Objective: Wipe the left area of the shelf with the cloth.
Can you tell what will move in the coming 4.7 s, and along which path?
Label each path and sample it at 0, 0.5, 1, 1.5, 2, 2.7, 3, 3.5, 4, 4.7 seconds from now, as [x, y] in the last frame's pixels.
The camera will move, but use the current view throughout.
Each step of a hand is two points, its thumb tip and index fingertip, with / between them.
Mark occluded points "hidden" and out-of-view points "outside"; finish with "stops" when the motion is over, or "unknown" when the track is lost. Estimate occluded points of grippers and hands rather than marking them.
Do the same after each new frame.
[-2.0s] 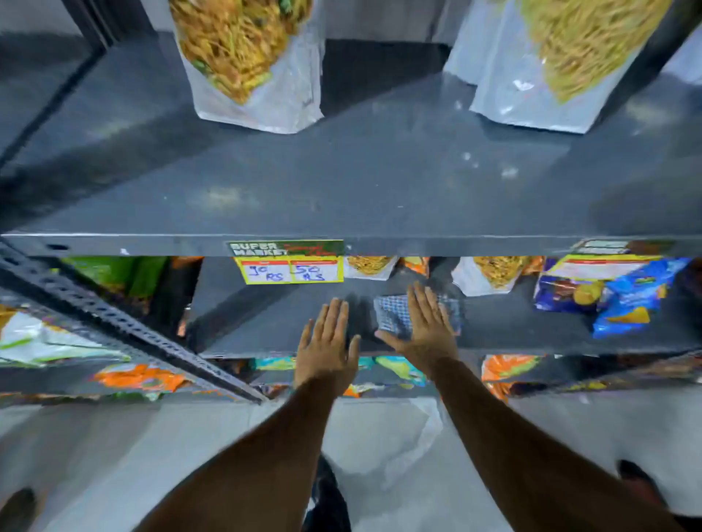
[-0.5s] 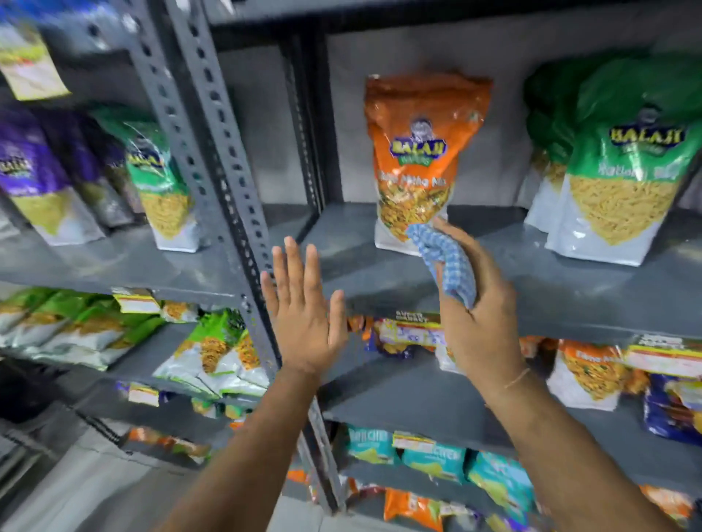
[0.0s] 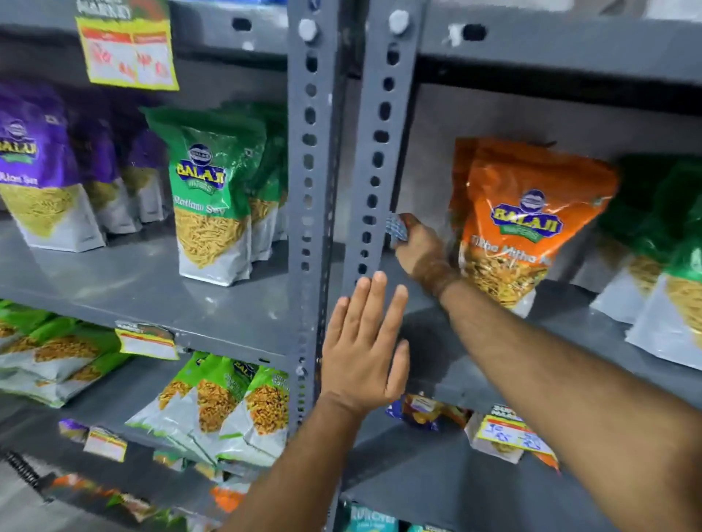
blue checkered cloth: [396, 227] [392, 240] [387, 253] [403, 282] [404, 288] [413, 304] [394, 306] [434, 358] [449, 375] [496, 418]
left hand: [400, 335]/[393, 282] [401, 342]/[399, 288] [398, 340]/[400, 287] [399, 340]/[402, 287] [398, 339]/[398, 287] [404, 341]/[398, 288] [413, 347]/[391, 286] [409, 354]/[383, 287] [406, 351]/[383, 288] [409, 348]/[393, 290]
right hand: [398, 243]/[392, 228] [368, 247]/[377, 254] [367, 248]/[377, 262] [366, 285]/[365, 263] [367, 298]/[362, 278] [374, 319]/[365, 293] [377, 312]/[369, 290] [396, 388]/[381, 345] [408, 390]/[388, 371] [491, 433]/[456, 385]

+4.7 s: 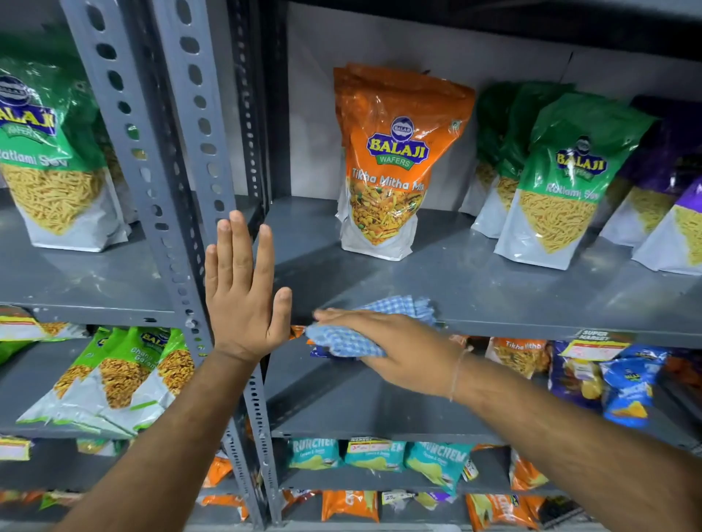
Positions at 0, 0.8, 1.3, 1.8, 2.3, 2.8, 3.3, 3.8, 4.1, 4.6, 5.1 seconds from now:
blue checkered cloth: [367, 327] [433, 184] [447, 211] [461, 233] [455, 232] [464, 248] [472, 240] [471, 294] [505, 286] [445, 253] [401, 281]
left hand: [284, 279]/[259, 225] [338, 282]/[328, 236] [335, 282]/[331, 237] [329, 291]/[323, 267] [330, 294]/[324, 273] [331, 295]/[324, 276] [330, 294]/[324, 275] [330, 295]/[323, 276] [330, 295]/[322, 275] [331, 292]/[324, 267] [324, 287]/[324, 264]
right hand: [367, 340]/[334, 306] [440, 201]/[436, 188] [414, 207]/[421, 199] [430, 230]/[429, 225] [423, 234]/[423, 231] [439, 254]/[431, 236] [465, 248]/[459, 242] [432, 288]/[424, 266] [455, 276]/[456, 257] [441, 260]/[433, 248] [407, 295]/[395, 256]

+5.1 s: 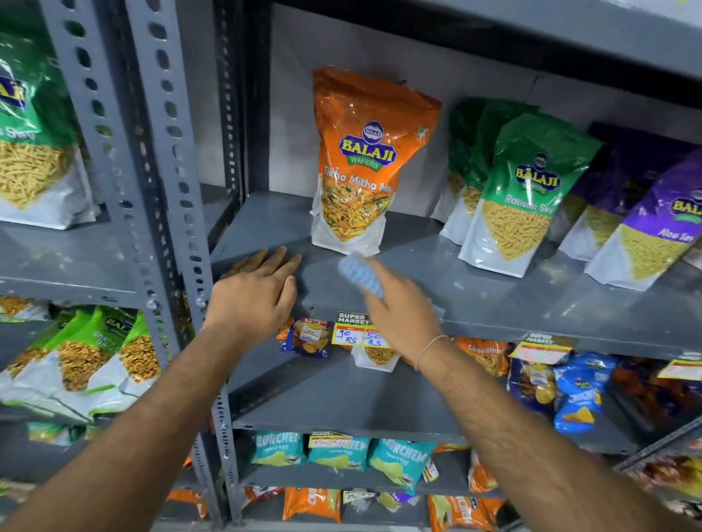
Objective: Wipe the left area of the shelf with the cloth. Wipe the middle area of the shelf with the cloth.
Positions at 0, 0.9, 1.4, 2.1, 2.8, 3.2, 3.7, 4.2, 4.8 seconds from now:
blue checkered cloth: [363, 276] [356, 296] [521, 296] [606, 239] [538, 238] [539, 245] [555, 272] [570, 296] [584, 307]
left hand: [290, 278]/[293, 257] [290, 280]/[288, 261] [316, 274]/[308, 250] [485, 292]/[464, 265] [477, 295]/[458, 274] [477, 296]/[456, 276] [482, 296]/[459, 274] [480, 296]/[457, 274] [456, 289]/[449, 264]
right hand: [368, 290]/[359, 253] [335, 324]/[305, 286] [516, 295]/[511, 276] [603, 236]/[594, 222] [529, 235]/[518, 236] [529, 245]/[526, 259] [552, 270]/[537, 263] [562, 291]/[544, 277] [557, 299]/[541, 283]

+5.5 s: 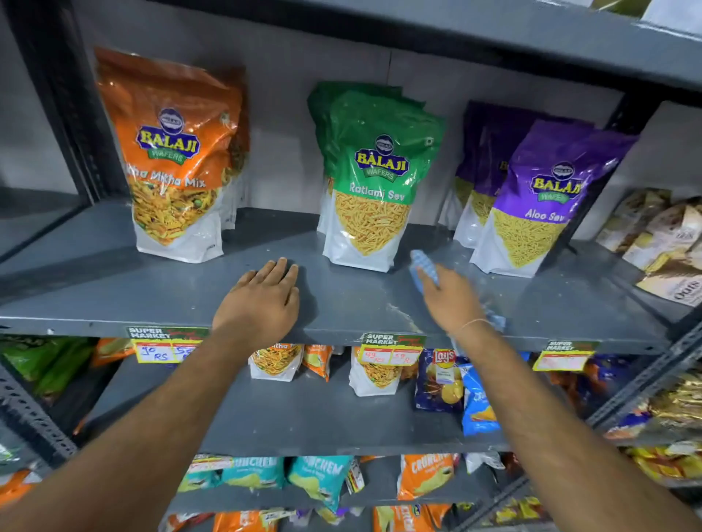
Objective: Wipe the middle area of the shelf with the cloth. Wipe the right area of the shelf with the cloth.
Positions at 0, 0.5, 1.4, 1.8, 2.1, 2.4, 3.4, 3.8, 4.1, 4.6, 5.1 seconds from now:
blue checkered cloth: [430, 274] [411, 290] [382, 288] [354, 278] [345, 307] [410, 275] [348, 332] [491, 304] [572, 266] [485, 272] [518, 290]
left hand: [293, 287]/[293, 262] [282, 288]/[287, 262] [283, 293]/[285, 263] [283, 292]/[285, 263] [283, 292]/[286, 263] [282, 291]/[284, 263] [282, 293]/[282, 263] [353, 297]/[353, 268] [475, 296]/[466, 269] [463, 301]/[450, 274] [465, 301]/[451, 274]
right hand: [419, 274]/[420, 277] [386, 284]/[386, 273] [331, 282]/[334, 264] [345, 281]/[339, 274] [315, 323]/[296, 299] [400, 281]/[393, 266] [312, 350]/[296, 314] [505, 278]/[491, 279] [575, 253]/[563, 248] [494, 280]/[478, 260] [524, 292]/[510, 282]

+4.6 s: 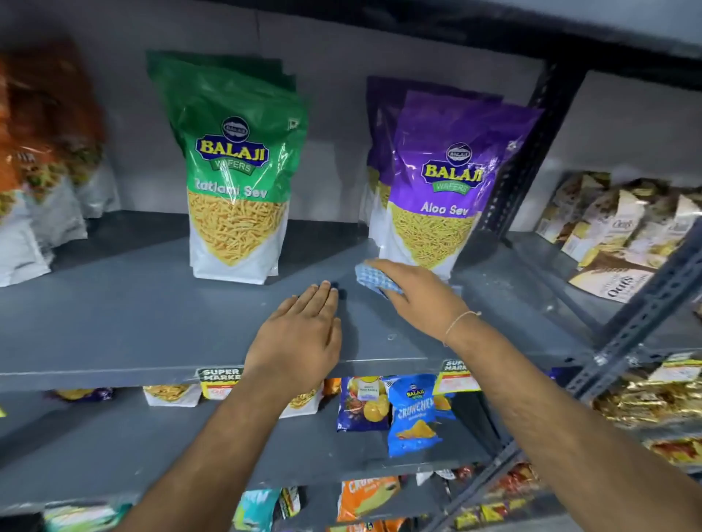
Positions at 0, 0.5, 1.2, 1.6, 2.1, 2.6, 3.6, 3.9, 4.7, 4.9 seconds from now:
blue checkered cloth: [378, 279] [406, 301] [510, 244] [502, 261] [506, 259] [516, 255] [508, 291] [510, 283] [495, 279] [491, 288]
left hand: [336, 319]/[335, 284] [338, 319]/[336, 283] [376, 317]/[373, 282] [376, 319]/[369, 288] [376, 318]/[372, 284] [377, 317]/[373, 282] [377, 319]/[371, 284] stops
right hand: [388, 288]/[371, 264] [412, 303]/[397, 291] [475, 240]/[476, 242] [482, 258]/[476, 261] [470, 259]/[465, 262] [481, 249]/[477, 253] [479, 285]/[472, 275] [503, 271]/[495, 264] [495, 264]/[494, 278] [463, 275]/[471, 274]

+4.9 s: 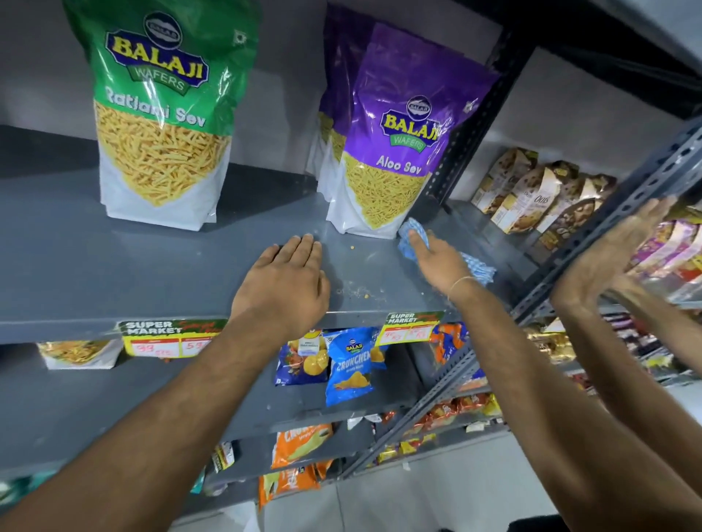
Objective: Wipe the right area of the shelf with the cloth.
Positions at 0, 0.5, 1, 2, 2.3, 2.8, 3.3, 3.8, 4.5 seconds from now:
blue checkered cloth: [433, 248] [432, 244] [450, 232] [328, 251] [391, 243] [345, 280] [450, 244] [327, 283] [366, 314]
left hand: [322, 272]/[316, 240] [323, 270]/[318, 239] [326, 264]/[320, 234] [286, 247]/[288, 227] [264, 253]/[266, 222] [266, 256]/[267, 221] [266, 256]/[267, 221] [262, 256]/[263, 222] [260, 255]/[262, 223]
right hand: [410, 234]/[416, 234] [429, 245]/[427, 248] [453, 234]/[449, 233] [328, 248]/[321, 254] [392, 241]/[385, 243] [326, 290]/[315, 262] [443, 240]/[440, 244] [335, 285]/[325, 282] [377, 281]/[362, 267]

